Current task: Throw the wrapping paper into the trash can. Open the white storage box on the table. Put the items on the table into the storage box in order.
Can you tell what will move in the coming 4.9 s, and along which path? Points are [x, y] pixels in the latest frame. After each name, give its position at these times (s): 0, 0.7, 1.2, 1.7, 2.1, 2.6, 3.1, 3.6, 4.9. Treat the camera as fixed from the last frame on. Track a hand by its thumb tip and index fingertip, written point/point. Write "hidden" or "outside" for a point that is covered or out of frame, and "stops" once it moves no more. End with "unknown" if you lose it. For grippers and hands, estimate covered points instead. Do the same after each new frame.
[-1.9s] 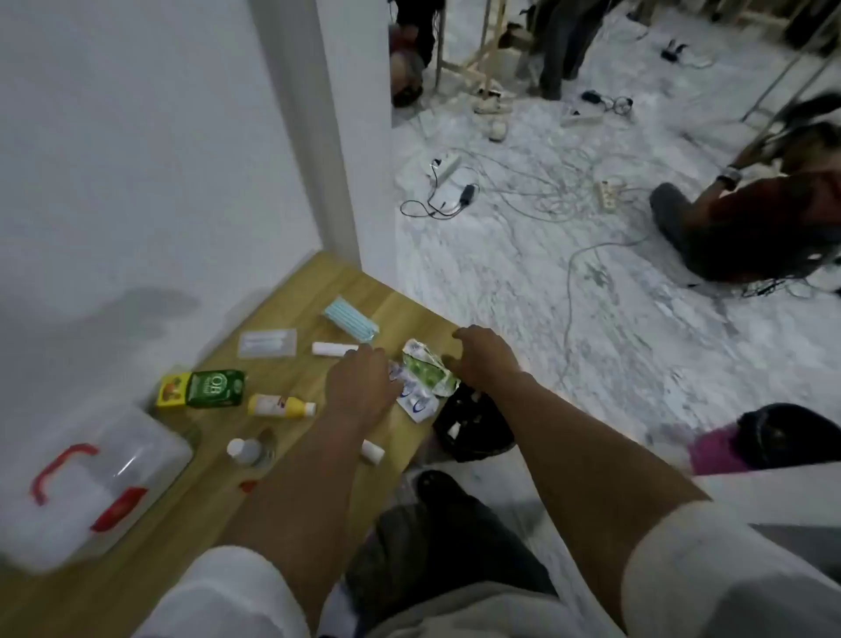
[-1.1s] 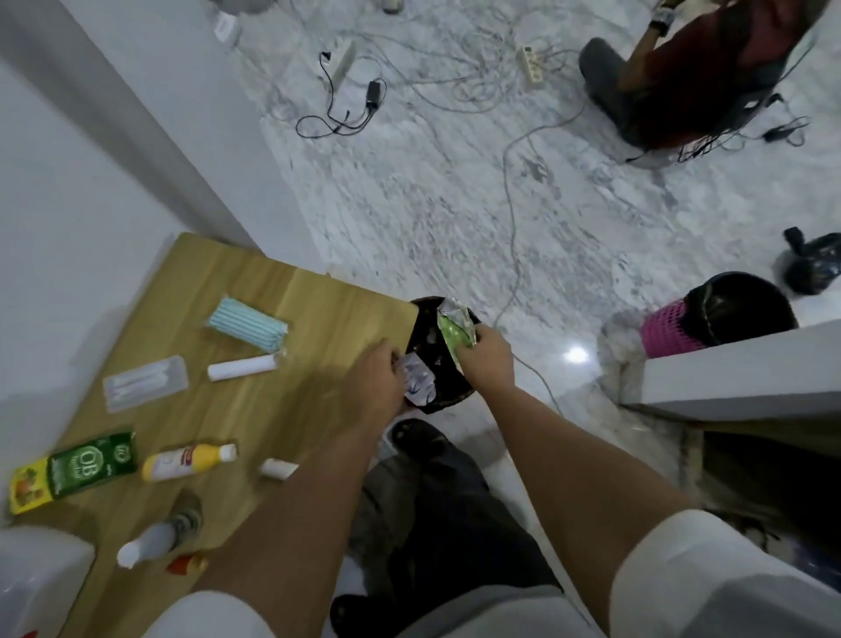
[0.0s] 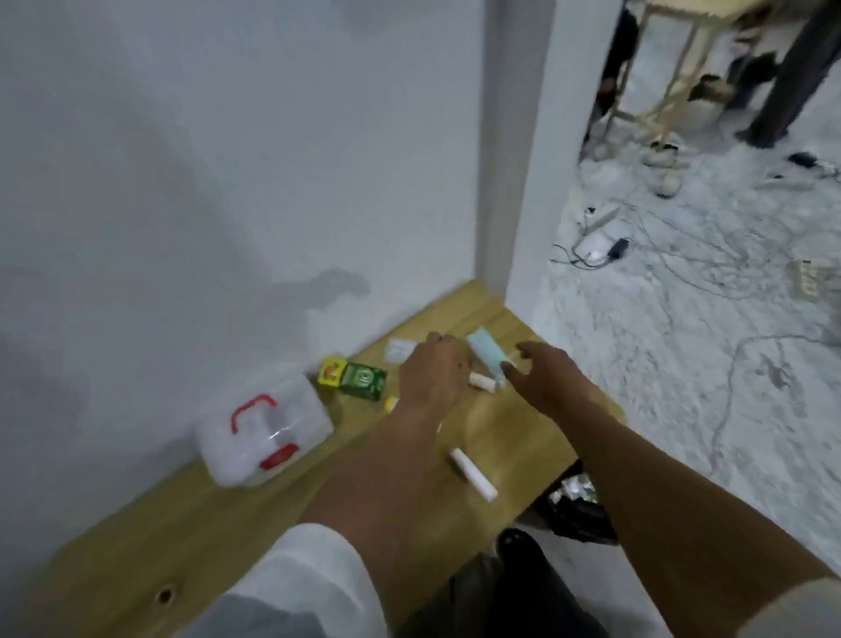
white storage box with clear lid and red handle: [264, 430] [272, 418] [271, 462] [281, 498] [284, 501] [293, 522] [305, 522] [305, 518] [305, 512]
green and yellow carton: [352, 378] [352, 378] [352, 378] [352, 378] [352, 378] [352, 378] [352, 378] [352, 378] [322, 378]
left hand: [462, 361]/[455, 355] [245, 450]/[207, 432] [250, 514]/[207, 496] [311, 591]/[219, 562] [308, 580]/[214, 567] [308, 582]/[206, 578] [308, 584]/[225, 568] [309, 585]/[225, 569] [301, 577]/[236, 542]
right hand: [502, 367]/[517, 349] [266, 446]/[271, 392] [276, 514]/[278, 457] [320, 548]/[290, 506] [313, 548]/[291, 520] [308, 550]/[291, 536] [231, 438]/[268, 416] [255, 438]/[293, 398] [350, 396]/[348, 362]

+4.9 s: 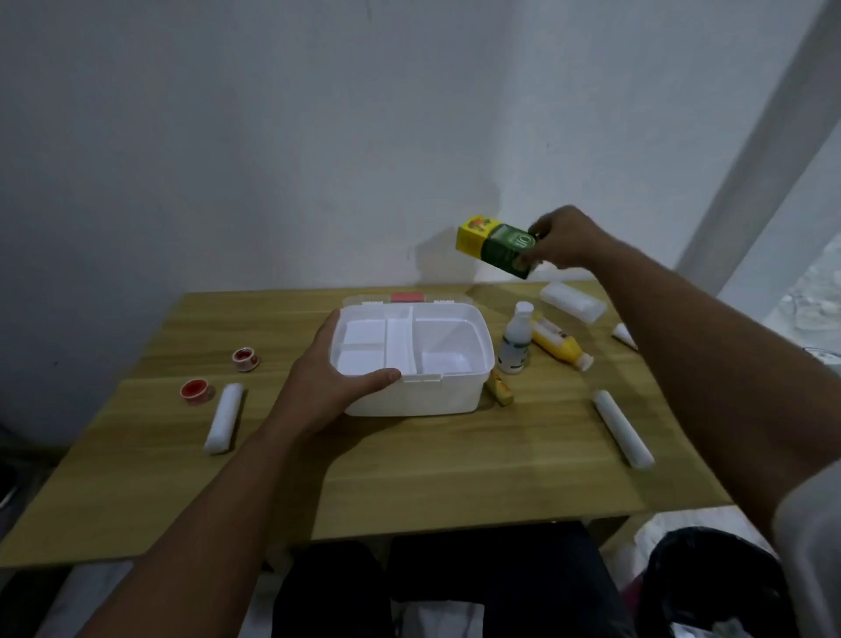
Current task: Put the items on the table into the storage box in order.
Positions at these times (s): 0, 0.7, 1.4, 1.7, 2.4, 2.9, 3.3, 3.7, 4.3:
green and yellow carton: [497, 246] [442, 340] [420, 350] [429, 354] stops
small clear plastic case: [573, 301] [573, 301] [573, 301] [573, 301] [570, 298] [561, 265] [472, 299] [444, 331] [433, 334]
right hand: [522, 266]/[531, 242] [456, 345]/[451, 316] [423, 366]/[417, 337] [437, 327]/[432, 304] [583, 318]/[586, 295] [567, 288]/[588, 261] [504, 312]/[492, 278] [455, 346]/[448, 307] [428, 355]/[426, 318]

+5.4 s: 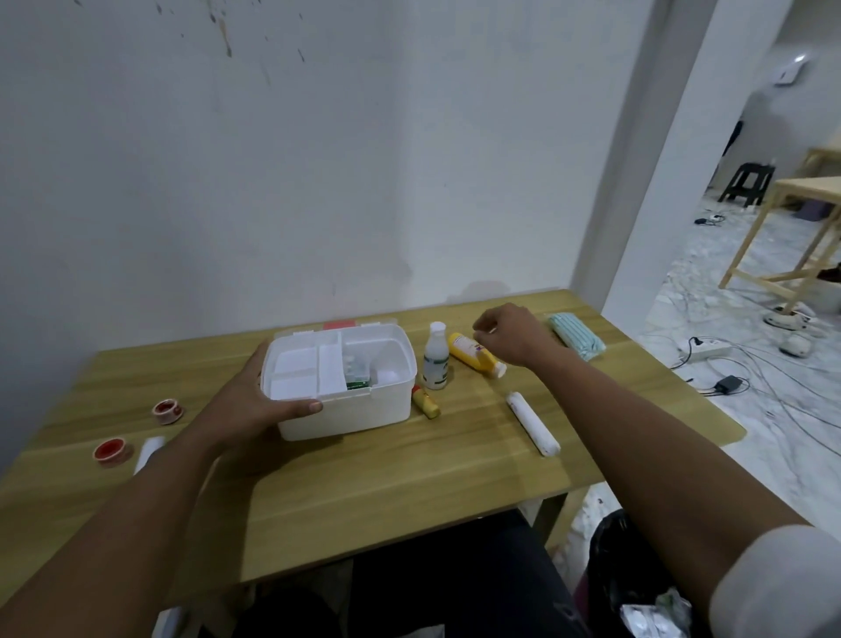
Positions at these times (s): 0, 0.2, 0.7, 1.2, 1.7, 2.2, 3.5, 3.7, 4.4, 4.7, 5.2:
pack of blue face masks: [577, 335] [577, 335] [577, 335] [569, 327] [456, 249] [382, 364] hidden hidden hidden hidden hidden
white-capped clear bottle: [436, 357] [436, 357] [436, 357] [436, 357] [436, 357] [436, 357] [436, 357] [436, 357] [433, 359] [416, 283] [372, 355]
left hand: [327, 405]/[301, 337] [322, 397]/[302, 337] [325, 397]/[303, 335] [325, 394]/[299, 330] [328, 397]/[301, 334] [326, 396]/[289, 333] [323, 399]/[282, 332] [324, 399]/[302, 338] [325, 401]/[285, 337] [324, 401]/[283, 338] [325, 399]/[293, 335]
right hand: [479, 335]/[476, 332] [502, 355]/[504, 355] [528, 341]/[539, 342] [576, 348]/[583, 333] [470, 265]/[474, 240] [407, 349]/[385, 338] [361, 384]/[358, 384] [359, 386]/[356, 387] [436, 349]/[435, 330] [420, 269]/[423, 261] [374, 346]/[377, 330]

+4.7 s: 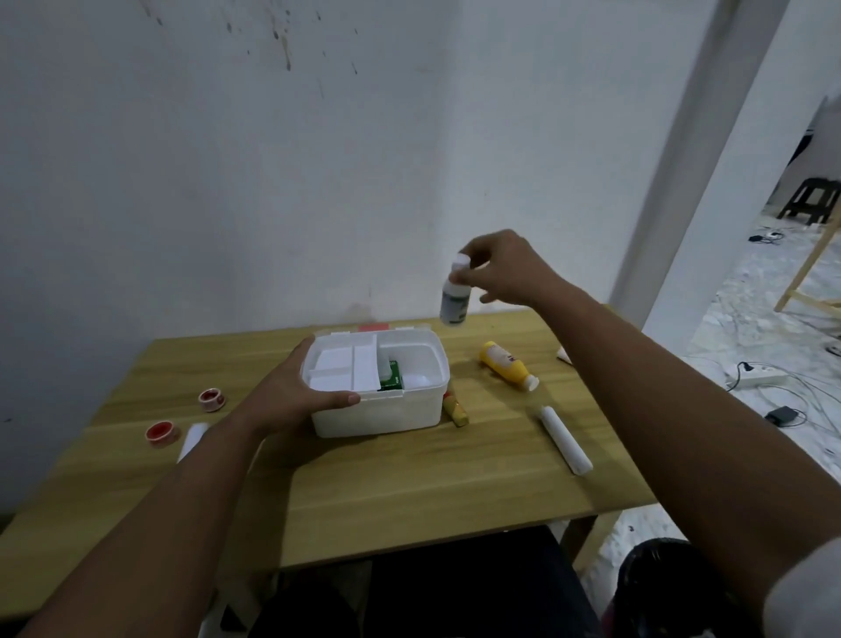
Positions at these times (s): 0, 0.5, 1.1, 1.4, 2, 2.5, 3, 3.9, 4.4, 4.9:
white-capped clear bottle: [456, 291] [404, 357] [420, 348] stops
yellow bottle with white cap: [507, 366] [507, 366] [507, 365] [491, 354] [461, 385] [461, 314] [423, 359] [437, 361] stops
small yellow bottle with red cap: [455, 408] [455, 408] [455, 408] [455, 408] [455, 408] [455, 408] [455, 408] [466, 410] [405, 351] hidden
left hand: [357, 400]/[321, 337] [357, 399]/[331, 335] [357, 399]/[337, 343] [356, 401]/[339, 343] [358, 401]/[323, 335] [356, 399]/[322, 335] [355, 399]/[330, 335] [356, 399]/[337, 340] [357, 401]/[327, 336] [355, 399]/[325, 335]
right hand: [457, 277]/[461, 268] [407, 350]/[410, 334] [501, 362]/[515, 353] [499, 368]/[512, 352] [448, 367]/[466, 352] [449, 316]/[464, 288] [418, 375]/[422, 340] [452, 412]/[455, 402] [399, 342]/[399, 329] [398, 376]/[399, 376]

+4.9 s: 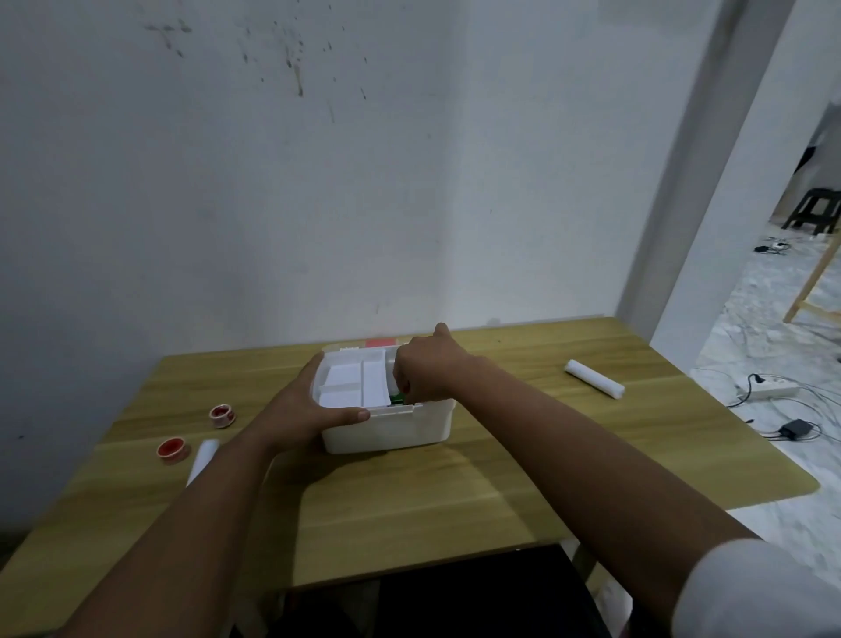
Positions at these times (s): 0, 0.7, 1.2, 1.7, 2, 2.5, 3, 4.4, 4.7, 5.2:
white bandage roll: hidden [578, 459] [562, 373] [577, 392] [494, 337] [456, 351] [449, 365] [450, 382] stops
white bandage roll: [595, 379] [595, 379] [589, 383] [583, 386] [503, 331] [472, 345] [458, 360] [464, 374] stops
wide red tape roll: [172, 450] [172, 450] [172, 450] [172, 450] [172, 450] [172, 450] [172, 450] hidden [181, 439] [220, 409]
left hand: [366, 415]/[336, 352] [369, 415]/[353, 358] [386, 402]/[359, 345] [394, 401]/[375, 348] [391, 402]/[368, 345] [392, 404]/[370, 349] [392, 403]/[371, 348] [197, 415]/[187, 389] [192, 448]/[181, 431] [243, 411]/[229, 396]
right hand: [408, 392]/[409, 391] [555, 454]/[578, 438] [561, 371]/[575, 370] [563, 379]/[582, 381] [483, 337]/[500, 330] [451, 359]/[464, 337] [435, 369]/[451, 345] [427, 406]/[443, 330] [425, 405]/[436, 331] [433, 415]/[452, 330]

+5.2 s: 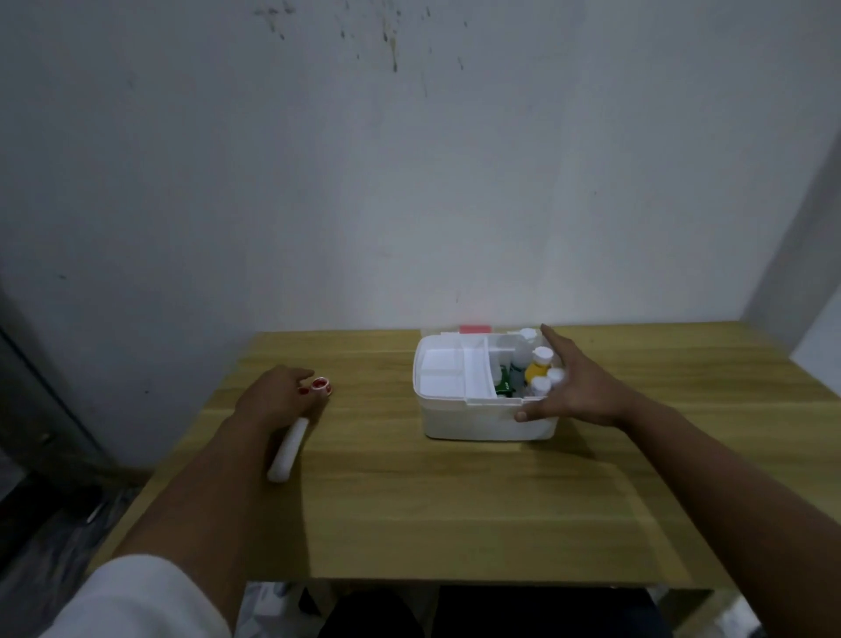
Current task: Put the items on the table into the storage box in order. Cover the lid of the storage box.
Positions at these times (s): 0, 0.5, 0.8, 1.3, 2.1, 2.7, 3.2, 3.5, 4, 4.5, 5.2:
white bandage roll: [288, 450] [288, 450] [288, 450] [288, 450] [288, 450] [288, 450] [287, 458] [287, 463] [430, 339] [450, 357] [472, 377]
wide red tape roll: [305, 388] [314, 385] [376, 342] hidden hidden hidden [432, 387] stops
small red and white tape roll: [321, 387] [329, 383] [394, 340] [459, 379] hidden hidden [455, 384] stops
left hand: [325, 392]/[313, 376] [333, 390]/[327, 379] [401, 346]/[396, 331] [460, 384]/[446, 374] [453, 378]/[449, 369] [451, 384]/[451, 372] [455, 371]/[453, 339] [325, 434]/[301, 422] [440, 326]/[420, 311] [487, 334]/[468, 350] [432, 277]/[427, 309]
right hand: [521, 420]/[543, 327] [529, 417]/[548, 334] [527, 415]/[542, 336] [526, 415]/[545, 336] [526, 416]/[546, 336] [529, 415]/[539, 341] [526, 415]/[539, 338] [524, 415]/[535, 339] [522, 416]/[537, 339] [532, 411]/[547, 336] [549, 283]/[535, 322]

